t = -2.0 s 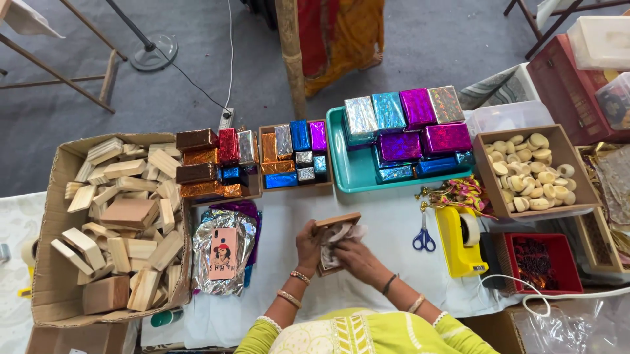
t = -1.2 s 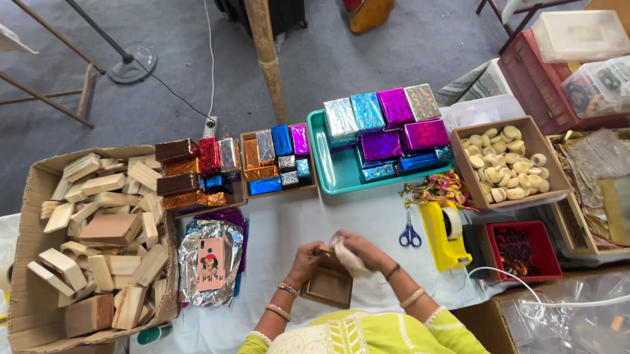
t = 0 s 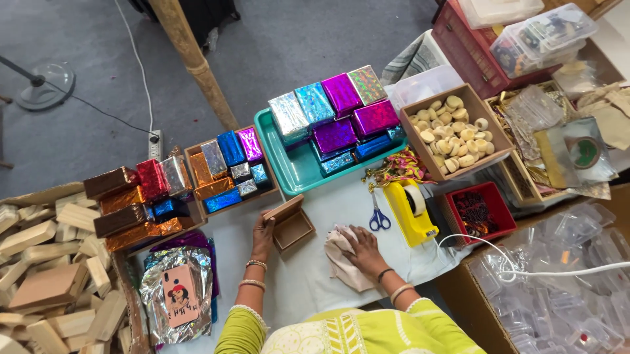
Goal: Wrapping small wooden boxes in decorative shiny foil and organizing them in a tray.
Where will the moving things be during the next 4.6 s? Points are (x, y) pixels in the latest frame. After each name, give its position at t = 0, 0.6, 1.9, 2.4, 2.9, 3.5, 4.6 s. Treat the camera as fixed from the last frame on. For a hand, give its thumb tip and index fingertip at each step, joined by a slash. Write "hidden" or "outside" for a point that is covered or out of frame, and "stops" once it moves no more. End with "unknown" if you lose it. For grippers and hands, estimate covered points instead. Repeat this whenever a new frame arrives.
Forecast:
dark bead string: hidden hidden hidden hidden (481, 212) (448, 182) (338, 206)
left hand: (272, 217)/(274, 212) (280, 259)/(262, 245) (297, 305)/(287, 276) (300, 304)/(288, 275) (301, 303)/(288, 273) (305, 257)/(304, 247) (321, 204)/(324, 207)
right hand: (344, 250)/(345, 229) (343, 259)/(342, 236) (469, 201)/(481, 194) (465, 208)/(471, 204) (497, 195)/(494, 191) (449, 168)/(448, 160) (355, 202)/(353, 195)

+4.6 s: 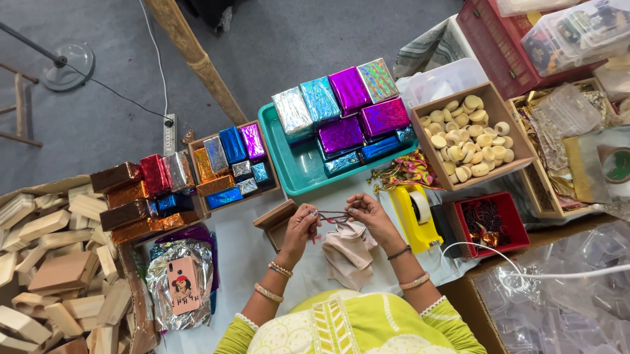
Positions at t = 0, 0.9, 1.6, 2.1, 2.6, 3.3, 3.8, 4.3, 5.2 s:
dark bead string: (332, 214) (322, 213) (321, 232) (339, 224) (331, 234) (354, 228) (374, 224) hidden hidden
left hand: (313, 213)/(316, 216) (300, 214)/(304, 222) (330, 236)/(331, 235) (333, 240)/(339, 232) (335, 238)/(337, 222) (355, 236)/(357, 226) (373, 236)/(374, 231) (388, 212)/(389, 208) (390, 171)/(393, 163)
right hand: (351, 210)/(349, 202) (353, 202)/(350, 214) (322, 236)/(320, 232) (341, 215)/(335, 211) (331, 235)/(330, 238) (356, 220)/(352, 229) (375, 221)/(373, 227) (383, 226)/(379, 240) (406, 239)/(407, 251)

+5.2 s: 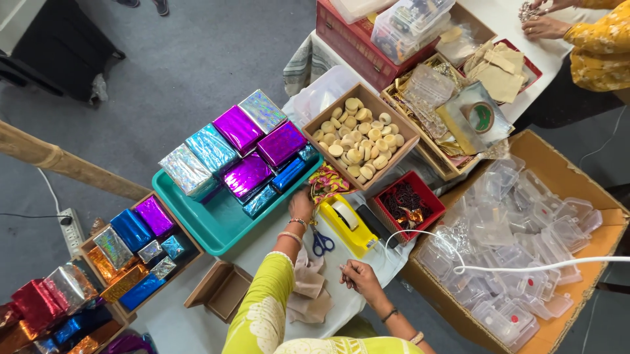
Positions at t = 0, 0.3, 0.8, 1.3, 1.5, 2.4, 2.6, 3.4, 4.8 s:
green-gold drawstring pouch: hidden (315, 199) (308, 209) (290, 239) (298, 254) (289, 312) (294, 314) (283, 322) (266, 330)
left hand: (312, 197)/(312, 189) (313, 203)/(309, 198) (298, 214)/(294, 206) (271, 251)/(267, 233) (267, 253)/(267, 230) (255, 305)/(254, 296) (263, 306)/(261, 296) (266, 314)/(257, 319) (248, 327)/(234, 325)
right hand: (343, 265)/(348, 277) (348, 248)/(351, 252) (320, 196)/(314, 186) (312, 196)/(310, 191) (309, 224)/(304, 217) (302, 240)/(299, 240) (279, 301)/(273, 291) (265, 308)/(268, 309) (253, 314)/(260, 319)

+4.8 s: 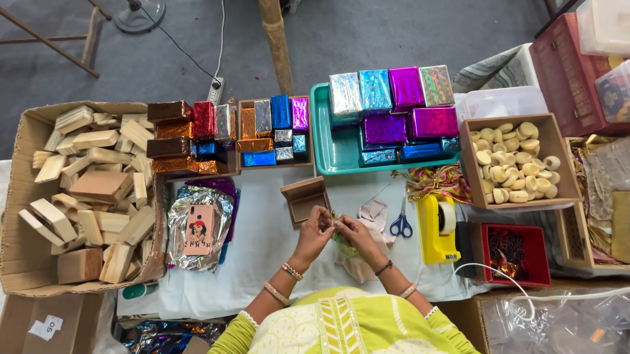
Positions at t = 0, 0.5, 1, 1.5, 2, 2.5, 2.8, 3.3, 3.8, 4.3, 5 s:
green-gold drawstring pouch: (344, 239) (350, 235) (354, 236) (372, 247) (362, 234) (366, 227) (364, 234) (362, 214) (364, 215) stops
left hand: (335, 226)/(327, 217) (342, 225)/(337, 215) (340, 224)/(338, 213) (356, 226)/(355, 216) (347, 219)/(355, 213) (350, 225)/(359, 204) (356, 220)/(363, 199) (355, 219)/(364, 197) (351, 215)/(356, 196) (346, 214)/(346, 198) (349, 211)/(351, 208)
right hand: (338, 222)/(340, 230) (346, 221)/(348, 228) (354, 219)/(356, 228) (372, 220)/(372, 226) (371, 228)/(372, 232) (379, 225)/(382, 221) (362, 224)/(362, 208) (369, 225)/(363, 209) (372, 212)/(372, 198) (386, 206)/(383, 199) (403, 215)/(389, 204)

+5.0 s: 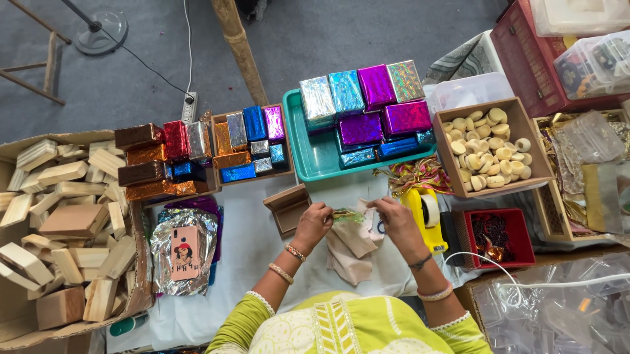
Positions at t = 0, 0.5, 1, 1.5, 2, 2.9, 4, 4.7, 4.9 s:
green-gold drawstring pouch: (348, 216) (348, 213) (358, 217) (324, 222) (292, 217) (296, 211) stops
left hand: (330, 217)/(332, 213) (343, 221)/(341, 217) (345, 206)/(339, 195) (320, 221)/(321, 211) (286, 214)/(282, 205) (290, 218)/(289, 206) (298, 224)/(294, 211) (296, 229)/(296, 211) (295, 229)/(296, 211)
right hand: (382, 216)/(367, 206) (377, 213)/(368, 210) (349, 203)/(344, 196) (331, 218)/(331, 218) (297, 208)/(297, 210) (304, 215)/(304, 206) (302, 212)/(293, 201) (317, 216)/(320, 212) (309, 204)/(313, 203)

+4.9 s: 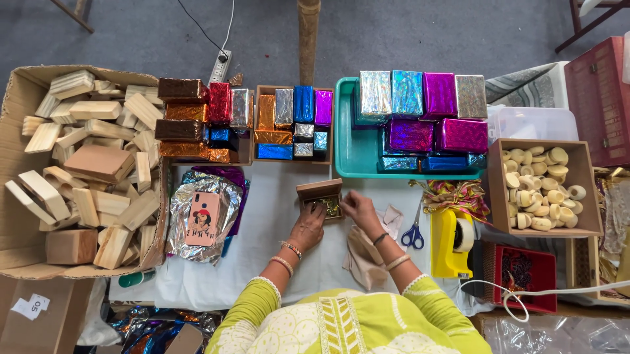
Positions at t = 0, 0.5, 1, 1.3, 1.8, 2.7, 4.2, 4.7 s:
right hand: (340, 205)/(344, 205) (342, 208)/(335, 199) (348, 213)/(350, 211) (332, 204)/(328, 197) (325, 214)/(322, 196) (326, 224)/(324, 209) (329, 230)/(328, 221) (343, 245)/(341, 228)

